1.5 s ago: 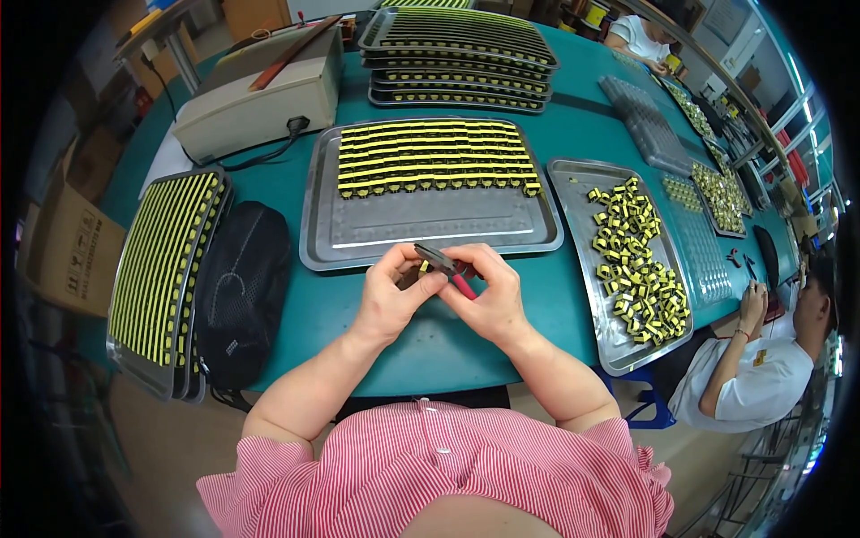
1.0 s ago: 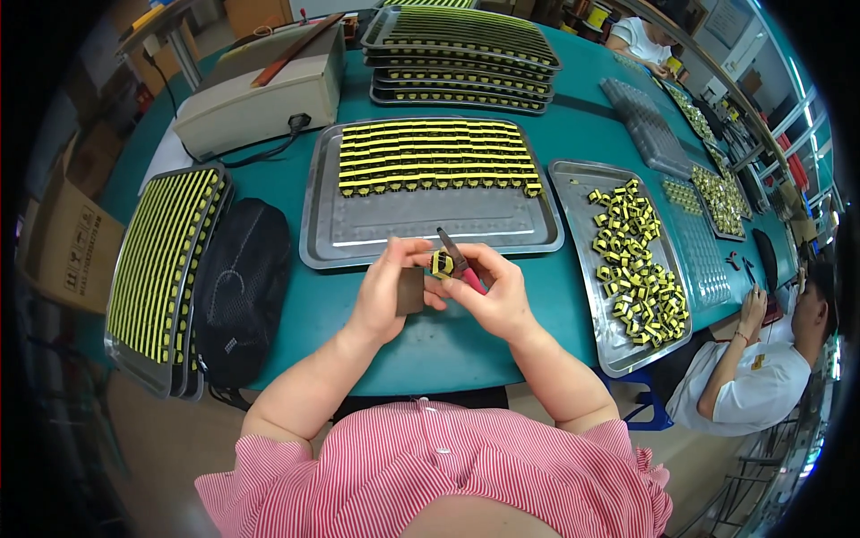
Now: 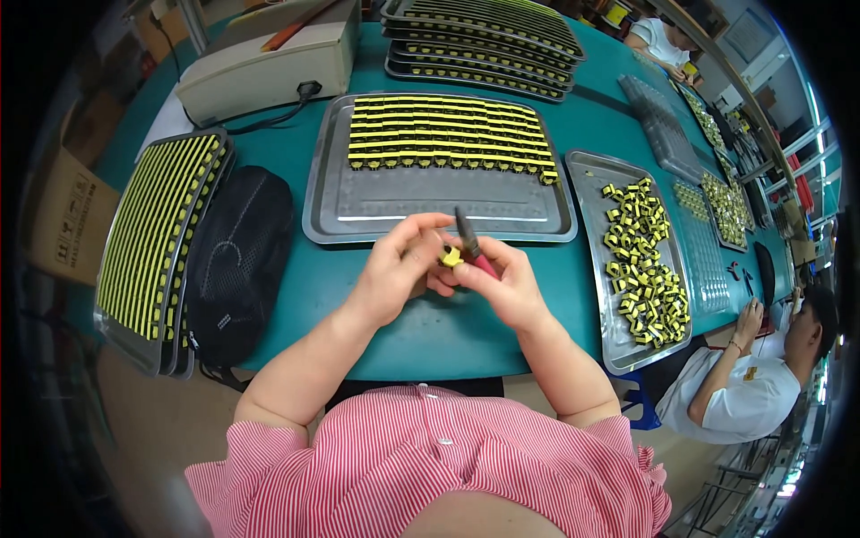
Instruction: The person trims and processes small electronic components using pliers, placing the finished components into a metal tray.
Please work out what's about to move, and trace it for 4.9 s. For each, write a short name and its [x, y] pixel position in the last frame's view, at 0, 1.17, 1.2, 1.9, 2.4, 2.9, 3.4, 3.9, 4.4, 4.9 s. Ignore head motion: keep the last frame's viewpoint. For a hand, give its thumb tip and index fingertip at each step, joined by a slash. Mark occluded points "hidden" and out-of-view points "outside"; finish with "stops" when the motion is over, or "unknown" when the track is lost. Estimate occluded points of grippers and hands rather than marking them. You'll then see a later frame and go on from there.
red-handled pliers: [473, 250] [448, 270] [448, 270] [444, 274] [444, 281] [444, 277] [443, 275] [443, 279] stops
small yellow and black transformer: [451, 257] [431, 276] [431, 277] [432, 281] hidden hidden hidden hidden hidden [427, 275]
left hand: [425, 228]/[447, 222] [385, 204]/[427, 221] [386, 204]/[428, 222] [385, 209]/[438, 227] [391, 214]/[449, 228] [389, 214]/[448, 227] [388, 218]/[445, 228] [393, 217]/[447, 230] stops
right hand: [455, 271]/[449, 248] [436, 288]/[441, 254] [436, 288]/[441, 255] [439, 293]/[440, 260] [438, 296]/[439, 263] [434, 291]/[437, 260] [433, 288]/[435, 257] [434, 290]/[433, 259] stops

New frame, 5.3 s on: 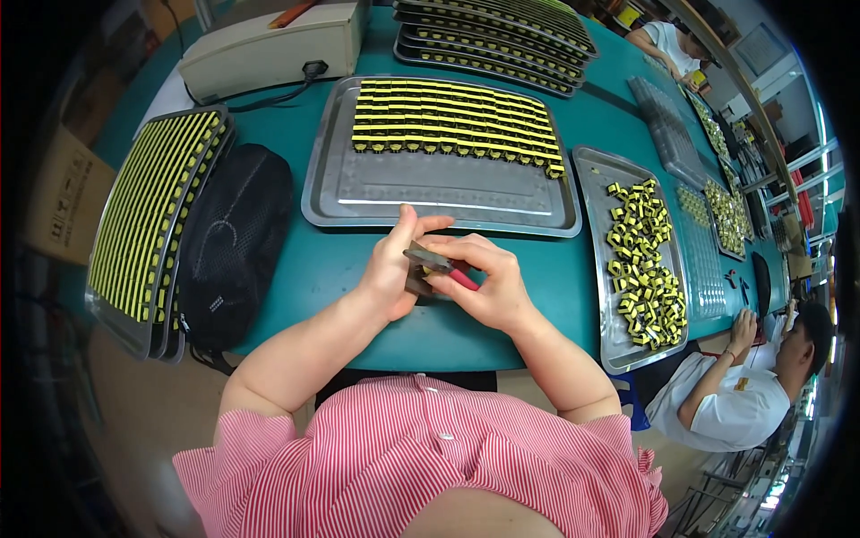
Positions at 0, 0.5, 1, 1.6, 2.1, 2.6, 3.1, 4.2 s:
red-handled pliers: [446, 266] [441, 266] [442, 268] [442, 268] [445, 279] [440, 313] [437, 313] [431, 314]
small brown plate: [418, 280] [417, 277] [416, 279] [414, 275] [419, 262] [421, 280] stops
small yellow and black transformer: [429, 269] hidden hidden hidden [429, 265] [436, 283] stops
left hand: [402, 202]/[449, 223] [397, 202]/[445, 222] [397, 201]/[443, 221] [400, 198]/[446, 222] [394, 198]/[452, 212] [404, 209]/[464, 225] [418, 213]/[465, 230] [420, 216]/[465, 236]
right hand: [436, 281]/[433, 247] [432, 278]/[430, 246] [432, 279]/[428, 249] [432, 278]/[429, 247] [439, 282]/[437, 255] [450, 305]/[434, 289] [448, 307]/[435, 289] [445, 313]/[434, 290]

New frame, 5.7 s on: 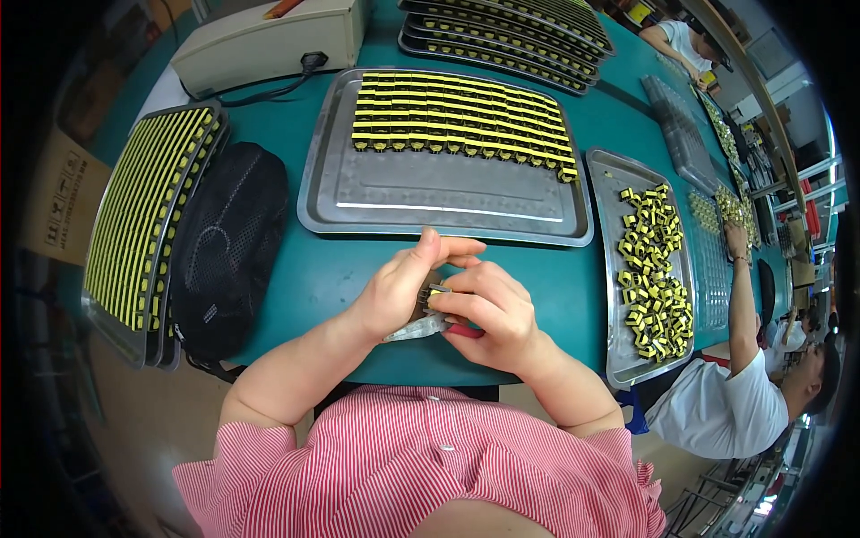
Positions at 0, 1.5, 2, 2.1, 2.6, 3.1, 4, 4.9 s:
red-handled pliers: [438, 324] [432, 328] [430, 317] [425, 313] [489, 251] [468, 259] [671, 236] [661, 222]
small brown plate: [426, 293] [424, 300] [426, 285] [424, 281] [416, 261] hidden hidden hidden
small yellow and black transformer: [435, 295] [433, 297] [433, 289] [430, 287] [481, 256] [473, 268] [537, 202] hidden
left hand: [425, 224]/[479, 248] [432, 227]/[479, 250] [437, 229]/[470, 244] [435, 230]/[462, 237] [449, 262]/[447, 234] [432, 281]/[436, 258] [523, 206]/[521, 189] [533, 170]/[531, 160]
right hand: [448, 321]/[441, 300] [448, 322]/[436, 305] [445, 312]/[433, 297] [440, 310]/[431, 295] [479, 259]/[500, 242] [467, 281]/[485, 255] [670, 222]/[664, 212] [659, 215]/[647, 201]

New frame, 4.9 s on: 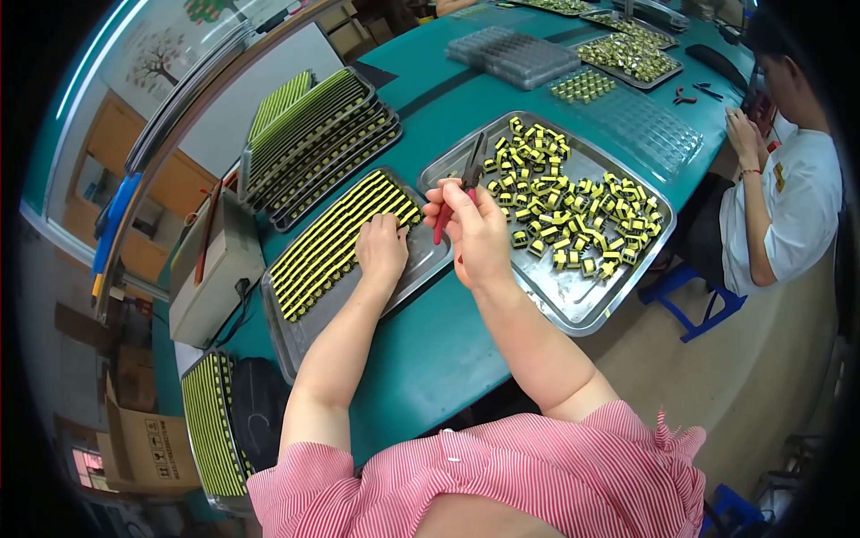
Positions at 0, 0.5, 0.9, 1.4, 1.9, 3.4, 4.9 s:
red-handled pliers: [466, 183] [460, 209] [444, 210] [369, 295] [375, 309] [374, 324] [376, 320]
small brown plate: hidden hidden hidden [336, 344] [346, 359] [322, 363] [321, 358]
small yellow and black transformer: hidden hidden [489, 213] [351, 321] [366, 339] [329, 338] [327, 335]
left hand: [405, 231]/[395, 228] [494, 223]/[486, 201] [492, 226]/[483, 209] [360, 327]/[341, 320] [372, 357]/[358, 328] [341, 344]/[322, 332] [331, 338]/[325, 325]
right hand: [451, 185]/[441, 184] [435, 213]/[431, 194] [417, 221]/[422, 195] [361, 318]/[360, 297] [367, 334]/[361, 319] [378, 333]/[382, 309] [378, 330]/[387, 309]

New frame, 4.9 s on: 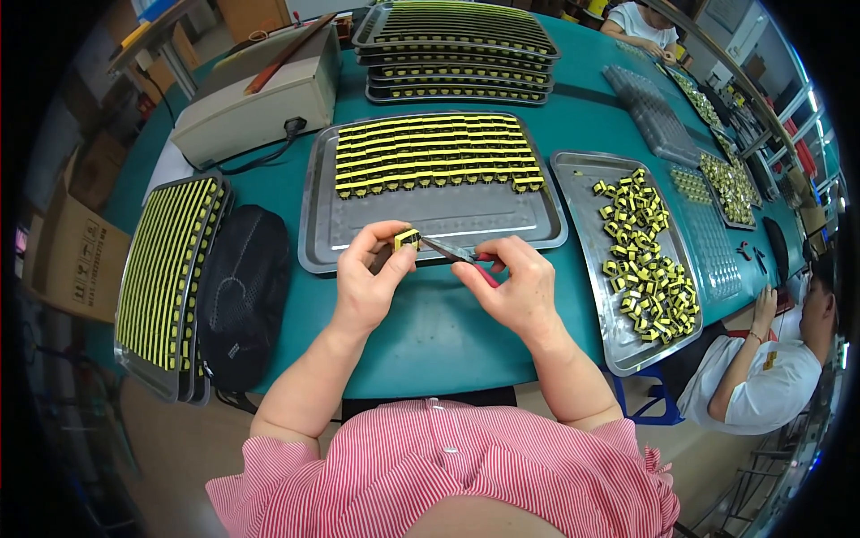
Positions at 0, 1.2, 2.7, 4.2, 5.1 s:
red-handled pliers: [465, 257] [464, 256] [483, 244] [434, 322] [438, 329]
small brown plate: [380, 261] [383, 262] [407, 272] [415, 294] [415, 302]
small yellow and black transformer: [406, 241] [414, 245] [445, 264] [402, 296] [398, 307]
left hand: [412, 247]/[407, 228] [423, 257]/[410, 232] [442, 277]/[441, 246] [386, 245]/[441, 238] [389, 240]/[457, 243]
right hand: [462, 268]/[484, 253] [462, 268]/[484, 253] [470, 257]/[447, 257] [452, 307]/[435, 289] [447, 313]/[434, 294]

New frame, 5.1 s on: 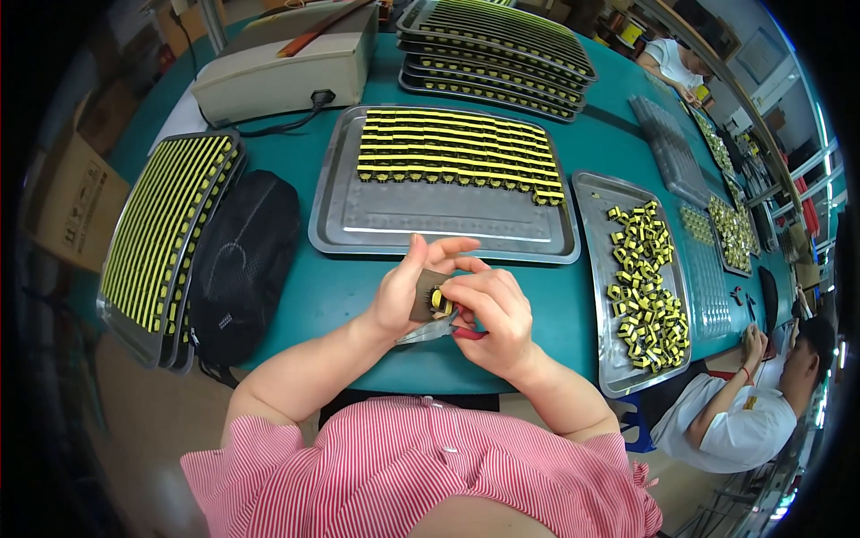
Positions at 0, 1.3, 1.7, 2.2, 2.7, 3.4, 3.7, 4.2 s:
red-handled pliers: [447, 327] [515, 235] [509, 222] [482, 255] [483, 256] [520, 292] [527, 282] [517, 271]
small brown plate: [427, 296] [420, 264] [399, 242] hidden hidden hidden hidden hidden
small yellow and black transformer: [439, 300] [489, 248] [441, 231] [506, 199] [524, 192] [549, 204] stops
small yellow and black transformer: [615, 292] [615, 292] [615, 292] [615, 292] [615, 292] [615, 292] [610, 287] [526, 214]
left hand: [412, 229]/[477, 243] [454, 273]/[456, 236] [426, 237]/[424, 218] [490, 205]/[486, 187] [508, 195]/[510, 181] [592, 273]/[601, 259] [595, 290]/[607, 279] [508, 201]/[510, 192]
right hand: [457, 312]/[451, 291] [497, 248]/[483, 232] [489, 229]/[486, 219] [478, 261]/[497, 244] [479, 263]/[505, 242] [512, 280]/[552, 261] [516, 275]/[561, 254] [505, 269]/[541, 240]

